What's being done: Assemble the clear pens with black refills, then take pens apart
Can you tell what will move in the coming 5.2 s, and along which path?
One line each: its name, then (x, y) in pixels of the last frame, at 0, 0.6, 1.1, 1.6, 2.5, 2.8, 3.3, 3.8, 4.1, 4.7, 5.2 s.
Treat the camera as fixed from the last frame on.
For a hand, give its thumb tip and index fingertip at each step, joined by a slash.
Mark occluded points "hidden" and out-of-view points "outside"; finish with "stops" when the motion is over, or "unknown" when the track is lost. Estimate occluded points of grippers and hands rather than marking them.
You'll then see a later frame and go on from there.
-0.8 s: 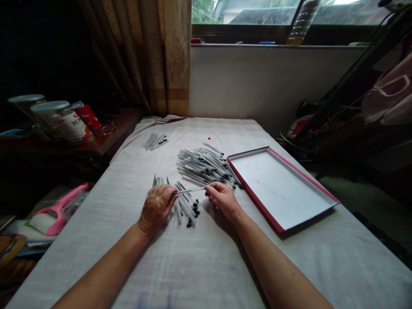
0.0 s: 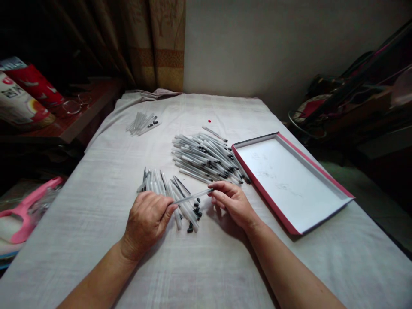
clear pen barrel: (192, 197) (193, 197) (193, 197) (192, 198) (192, 199) (192, 200) (184, 193) (188, 200) (162, 178) (187, 195) (190, 209)
black pen tip: (211, 190) (212, 190) (211, 191) (211, 191) (210, 193) (211, 195) (202, 205) hidden hidden hidden hidden
left hand: (175, 206)/(173, 206) (176, 206)/(174, 207) (176, 206)/(174, 207) (177, 206)/(175, 207) (175, 206)/(173, 210) (176, 208)/(173, 210) (167, 202)/(166, 203) (171, 206)/(170, 207) (147, 190)/(147, 190) (170, 206)/(169, 200) (181, 218)/(172, 217)
right hand: (211, 192)/(209, 189) (212, 192)/(212, 187) (211, 193)/(210, 188) (211, 195)/(211, 192) (210, 197)/(209, 191) (211, 194)/(211, 195) (204, 205)/(202, 204) (211, 195)/(211, 194) (233, 180)/(235, 179) (207, 203)/(206, 195) (206, 201)/(207, 210)

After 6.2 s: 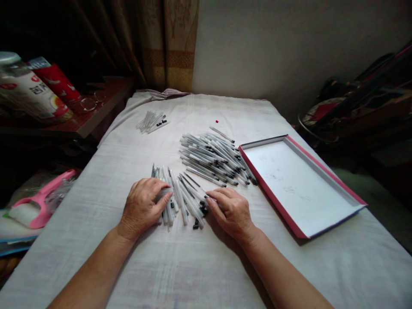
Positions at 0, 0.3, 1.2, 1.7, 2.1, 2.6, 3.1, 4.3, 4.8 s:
clear pen barrel: (206, 178) (206, 177) (192, 196) (196, 199) (194, 199) (195, 199) (195, 198) (190, 196) (188, 193)
black pen tip: hidden hidden hidden hidden (214, 197) (214, 197) (214, 195) (216, 195) (203, 208)
left hand: (170, 192)/(168, 187) (168, 191)/(170, 187) (177, 200)/(180, 186) (180, 203)/(179, 199) (179, 203)/(177, 201) (180, 203)/(178, 201) (179, 203)/(178, 201) (173, 200)/(173, 199) (170, 198)/(170, 195)
right hand: (210, 197)/(206, 194) (226, 187)/(226, 184) (216, 197)/(212, 202) (216, 195)/(215, 203) (215, 200)/(213, 197) (216, 199)/(212, 197) (217, 197)/(213, 199) (218, 197)/(215, 195) (206, 209)/(205, 210)

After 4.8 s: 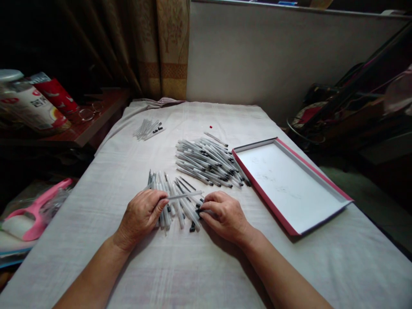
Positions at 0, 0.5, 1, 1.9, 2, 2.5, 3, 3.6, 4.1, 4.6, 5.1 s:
clear pen barrel: (184, 196) (188, 200) (161, 175) (190, 211) (190, 211) (200, 196) hidden hidden hidden hidden hidden
clear pen barrel: hidden hidden hidden hidden hidden hidden hidden (194, 176) (194, 178) (181, 197) (186, 199)
left hand: (167, 201)/(167, 199) (170, 204)/(170, 201) (148, 187)/(146, 185) (180, 216)/(177, 211) (179, 217)/(173, 216) (145, 193)/(132, 220) (142, 184)/(140, 185) (142, 184)/(142, 187) (145, 184)/(144, 184) (164, 199)/(163, 192) (167, 204)/(167, 202)
right hand: (203, 212)/(201, 212) (213, 198)/(210, 200) (219, 192)/(219, 193) (204, 211)/(207, 221) (206, 210)/(207, 219) (213, 206)/(206, 202) (202, 205)/(202, 202) (210, 184)/(209, 180) (212, 184)/(211, 185) (204, 199)/(205, 203) (209, 198)/(207, 200)

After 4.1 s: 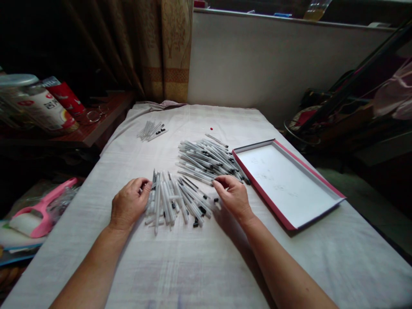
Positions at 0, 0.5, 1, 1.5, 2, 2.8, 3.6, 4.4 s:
clear pen barrel: (196, 177) (185, 194) (190, 196) (191, 196) (192, 196) (192, 196) (193, 196) (187, 196)
left hand: (150, 182)/(148, 183) (169, 196)/(168, 189) (172, 201)/(171, 199) (175, 202)/(172, 205) (175, 202)/(173, 204) (175, 203)/(172, 204) (173, 203)/(175, 203) (169, 200)/(171, 210)
right hand: (214, 182)/(212, 183) (207, 195)/(207, 199) (211, 194)/(209, 196) (212, 195)/(209, 192) (212, 193)/(210, 192) (212, 193)/(209, 196) (214, 194)/(209, 190) (214, 202)/(207, 199)

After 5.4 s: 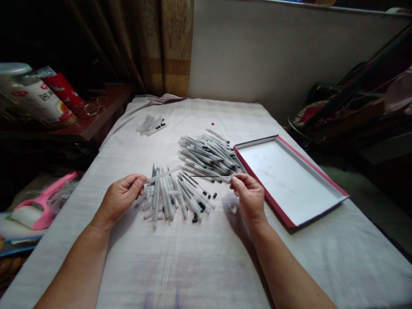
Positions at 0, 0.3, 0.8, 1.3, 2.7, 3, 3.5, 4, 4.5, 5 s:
clear pen barrel: (164, 174) (175, 182) (190, 201) (187, 207) hidden hidden hidden hidden hidden hidden
clear pen barrel: hidden hidden hidden hidden hidden (214, 169) (192, 191) stops
black pen refill: (211, 177) (203, 186) hidden hidden hidden hidden hidden hidden hidden hidden
left hand: (147, 179)/(147, 185) (159, 184)/(158, 183) (177, 201)/(181, 197) (177, 209)/(167, 221) (144, 180)/(144, 180) (145, 177)/(146, 177) (173, 194)/(175, 189) (176, 198)/(176, 196) stops
right hand: (232, 178)/(230, 178) (215, 191)/(212, 193) (205, 202)/(198, 198) (197, 210)/(194, 209) (231, 185)/(230, 182) (230, 182)/(227, 180) (212, 192)/(210, 195) (215, 191)/(214, 187) (213, 190)/(212, 190) (215, 188)/(212, 191)

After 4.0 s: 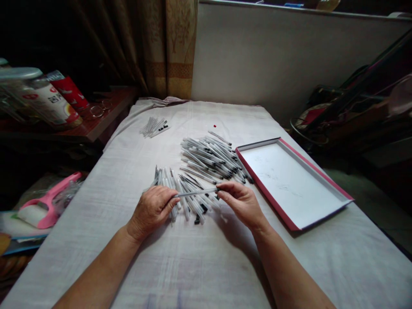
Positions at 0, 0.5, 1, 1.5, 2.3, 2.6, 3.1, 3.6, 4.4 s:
clear pen barrel: (196, 192) (195, 193) (195, 192) (195, 192) (195, 193) (188, 187) (192, 193) (165, 169) (196, 201)
black pen tip: (218, 190) (216, 192) (216, 190) (217, 189) (215, 192) (208, 194) hidden hidden hidden
left hand: (178, 199)/(178, 197) (178, 199)/(178, 197) (177, 198)/(177, 196) (177, 199)/(177, 196) (176, 199)/(176, 196) (171, 195)/(170, 195) (174, 198)/(175, 195) (150, 181)/(152, 178) (183, 204)/(185, 197)
right hand: (217, 192)/(216, 188) (216, 192)/(214, 192) (218, 190)/(214, 192) (217, 190)/(213, 190) (215, 191)/(213, 193) (212, 195)/(207, 193) (214, 193)/(209, 192) (236, 178)/(233, 176) (209, 195)/(211, 213)

